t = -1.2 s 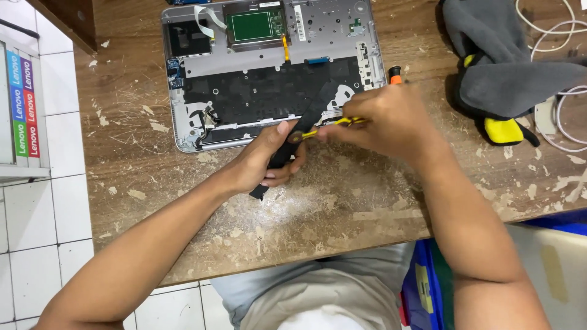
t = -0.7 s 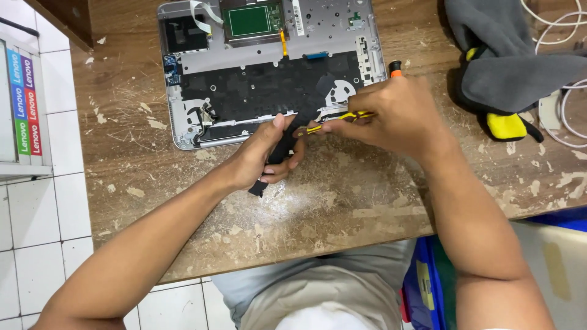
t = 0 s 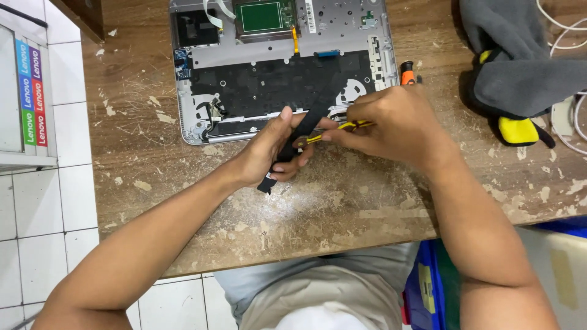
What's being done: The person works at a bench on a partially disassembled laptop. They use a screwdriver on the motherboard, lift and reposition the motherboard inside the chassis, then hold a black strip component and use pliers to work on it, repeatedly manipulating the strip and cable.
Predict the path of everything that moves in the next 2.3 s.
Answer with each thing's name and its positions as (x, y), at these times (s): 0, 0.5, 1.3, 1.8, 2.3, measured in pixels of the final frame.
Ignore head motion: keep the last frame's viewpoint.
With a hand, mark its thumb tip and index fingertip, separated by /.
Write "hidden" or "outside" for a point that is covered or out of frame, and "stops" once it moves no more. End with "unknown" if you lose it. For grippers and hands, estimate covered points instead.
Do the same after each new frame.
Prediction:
yellow-handled pliers: (335, 131) (340, 117) stops
left hand: (287, 108)/(333, 122) (300, 118)/(332, 122) (297, 118)/(324, 130) (289, 114)/(319, 127) (300, 126)/(325, 146)
right hand: (327, 135)/(362, 140) (330, 122)/(365, 127) (333, 115)/(371, 122) (339, 111)/(375, 120) (326, 126)/(375, 124)

